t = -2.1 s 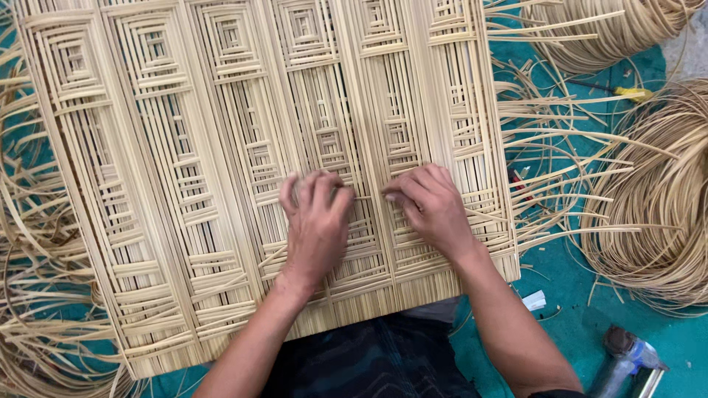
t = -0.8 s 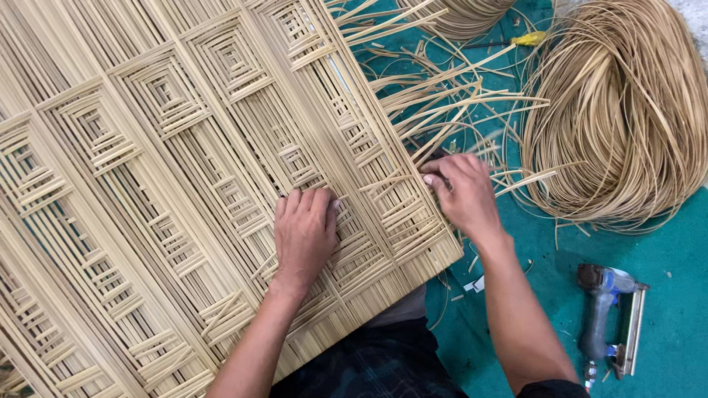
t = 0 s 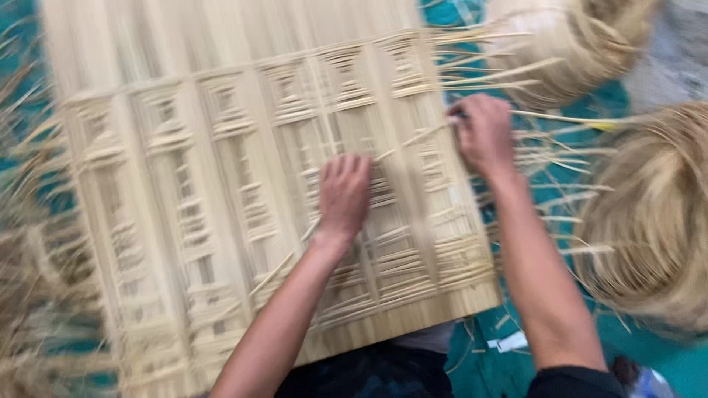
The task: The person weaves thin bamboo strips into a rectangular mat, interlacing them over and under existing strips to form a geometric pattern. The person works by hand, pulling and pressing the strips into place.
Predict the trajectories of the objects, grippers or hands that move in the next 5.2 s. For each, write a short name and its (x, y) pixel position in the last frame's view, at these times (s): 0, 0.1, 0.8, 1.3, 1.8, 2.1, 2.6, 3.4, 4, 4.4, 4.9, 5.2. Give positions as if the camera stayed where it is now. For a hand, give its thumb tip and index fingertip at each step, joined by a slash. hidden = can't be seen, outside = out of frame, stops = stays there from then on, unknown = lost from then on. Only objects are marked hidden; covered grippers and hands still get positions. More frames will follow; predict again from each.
thin bamboo strip: (313, 227) (308, 237) (286, 236) (284, 230) (270, 235) (269, 230) (275, 227) (269, 229) (275, 215) (282, 178) (276, 164) (281, 155)
left hand: (368, 172)/(367, 168) (360, 176)/(360, 173) (71, 346)/(76, 339) (89, 367)/(88, 351) (87, 372)/(99, 363) (96, 375)/(100, 366) (106, 378)/(107, 364) (94, 362)/(101, 357) (76, 309)/(80, 311) (53, 188)/(47, 187) (57, 179)/(43, 188) (76, 166)/(75, 175)
right hand: (448, 123)/(449, 120) (442, 127)/(435, 115) (239, 287)/(252, 275) (231, 263)/(241, 256) (204, 293)/(195, 285) (197, 285)/(205, 275) (192, 285)/(197, 278) (180, 288)/(186, 278) (187, 255)/(191, 248) (207, 195)/(208, 183) (314, 164)/(321, 153) (329, 153)/(331, 141)

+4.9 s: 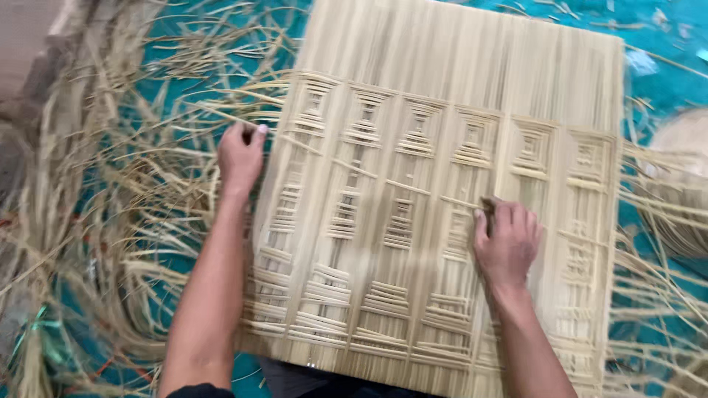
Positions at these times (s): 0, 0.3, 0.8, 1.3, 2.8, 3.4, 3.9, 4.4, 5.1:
thin bamboo strip: (440, 197) (435, 188) (438, 163) (423, 163) (436, 156) (439, 152) (439, 157) hidden hidden
thin bamboo strip: hidden hidden hidden hidden hidden hidden hidden (411, 344) (408, 321)
left hand: (261, 129)/(248, 132) (268, 124)/(262, 129) (230, 122)/(225, 129) (217, 126)/(221, 136) (375, 154)/(380, 147) (336, 139)/(330, 131) (318, 153)/(316, 144) (382, 339)/(379, 330) (380, 308)/(369, 304)
right hand: (474, 212)/(487, 206) (486, 207)/(493, 198) (519, 204)/(528, 188) (568, 200)/(585, 191) (473, 172)/(474, 156) (469, 159)/(466, 156) (462, 183)/(459, 172) (432, 352)/(438, 347) (416, 336)/(422, 326)

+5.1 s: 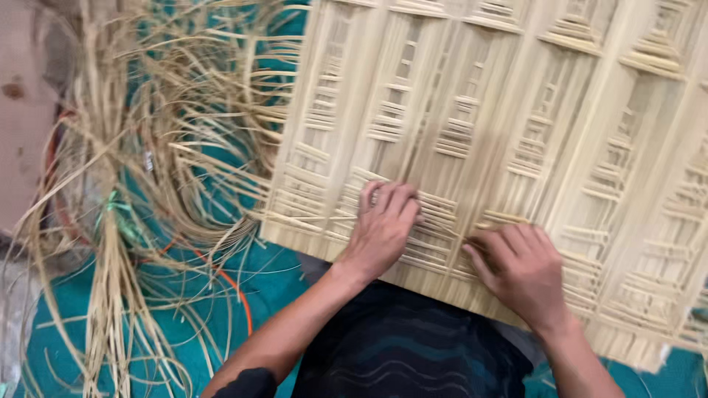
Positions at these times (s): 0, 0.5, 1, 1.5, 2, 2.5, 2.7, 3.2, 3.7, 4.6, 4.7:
thin bamboo strip: (456, 234) (455, 221) (411, 213) (457, 220) (449, 206) (478, 175) (493, 183) (518, 182) (546, 174) (522, 90) (522, 80)
left hand: (425, 219)/(412, 213) (243, 195)/(246, 198) (248, 223)/(248, 221) (258, 216)/(263, 211) (267, 136)/(260, 138) (288, 23)/(281, 20) (345, 47)/(348, 24) (566, 229)/(562, 217) (563, 198)/(563, 185) (574, 105)/(568, 95) (578, 90)/(572, 81)
right hand: (463, 251)/(472, 241) (388, 222)/(381, 217) (279, 210)/(283, 211) (286, 206)/(290, 204) (433, 214)/(423, 208) (495, 191)/(485, 180) (541, 234)/(546, 223) (656, 278)/(666, 271) (688, 295)/outside outside outside

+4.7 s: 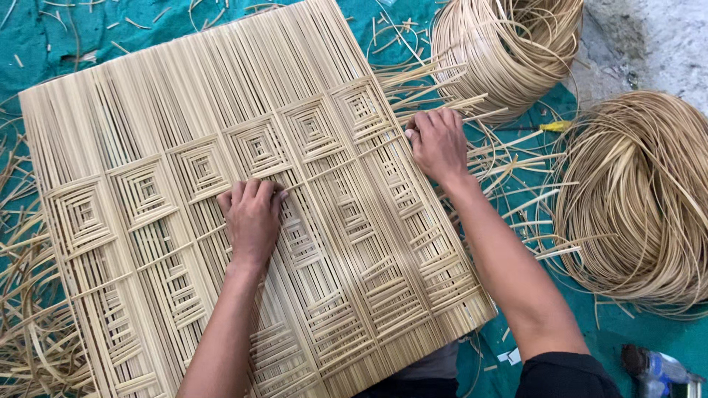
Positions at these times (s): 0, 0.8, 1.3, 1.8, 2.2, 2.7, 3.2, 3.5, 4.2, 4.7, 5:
thin bamboo strip: (252, 211) (239, 202) (239, 188) (236, 187) (229, 188) (229, 188) (238, 183) (237, 184) hidden hidden hidden
left hand: (288, 195)/(280, 193) (185, 239)/(176, 232) (163, 236)/(157, 231) (157, 235)/(151, 227) (125, 246)/(119, 238) (81, 249)/(80, 247) (270, 192)/(264, 169) (277, 172)/(272, 169) (273, 223)/(259, 197) (282, 285)/(275, 258) (281, 285)/(275, 261)
right hand: (406, 135)/(414, 130) (304, 179)/(296, 165) (290, 173)/(290, 167) (315, 165)/(313, 157) (318, 166)/(311, 150) (339, 155)/(327, 139) (370, 135)/(360, 128) (367, 130)/(368, 131) (376, 157)/(360, 139) (353, 254)/(339, 240) (355, 252)/(342, 237)

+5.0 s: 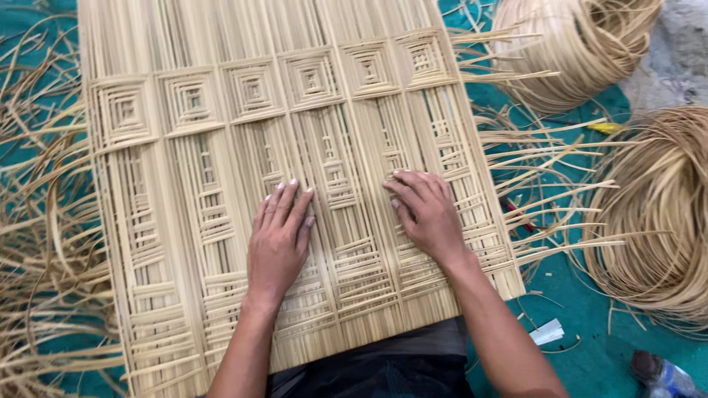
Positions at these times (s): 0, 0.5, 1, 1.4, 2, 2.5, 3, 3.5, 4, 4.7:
thin bamboo strip: hidden hidden hidden hidden (345, 279) (348, 279) (327, 260) (297, 247) (280, 257) (289, 225)
left hand: (315, 220)/(313, 193) (315, 219)/(318, 192) (314, 219)/(315, 194) (313, 217)/(312, 193) (317, 287)/(312, 280) (319, 289)/(317, 282) (300, 266)/(304, 265) (246, 277)/(240, 272) (101, 363)/(95, 356) (96, 259)/(82, 265)
right hand: (393, 202)/(384, 183) (396, 201)/(388, 183) (394, 204)/(387, 188) (392, 200)/(386, 186) (415, 267)/(414, 260) (413, 262)/(424, 259) (404, 233)/(404, 231) (317, 239)/(308, 240) (210, 300)/(209, 297) (214, 241)/(217, 235)

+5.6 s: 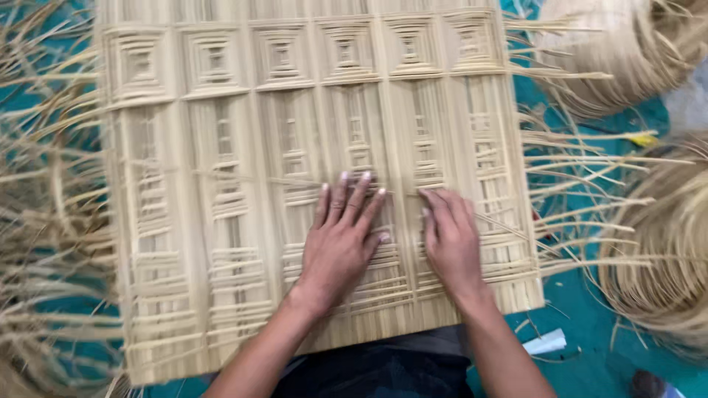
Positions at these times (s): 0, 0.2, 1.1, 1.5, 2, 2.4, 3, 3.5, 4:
thin bamboo strip: (323, 184) (345, 177) (347, 175) (333, 142) (323, 119) (316, 113) (320, 108) (317, 89) (317, 84)
left hand: (389, 235)/(382, 191) (402, 225)/(394, 180) (406, 219)/(398, 171) (399, 174)/(378, 135) (365, 151)/(344, 111) (200, 163)/(183, 133) (95, 174)/(95, 176) (83, 122)/(80, 128) (211, 116)/(205, 108)
right hand: (427, 207)/(421, 188) (437, 198)/(435, 181) (548, 218)/(550, 211) (527, 121)/(538, 117) (514, 90)/(523, 84) (515, 92)/(516, 86) (511, 90)/(508, 84) (514, 79)/(514, 75) (428, 89)/(428, 74)

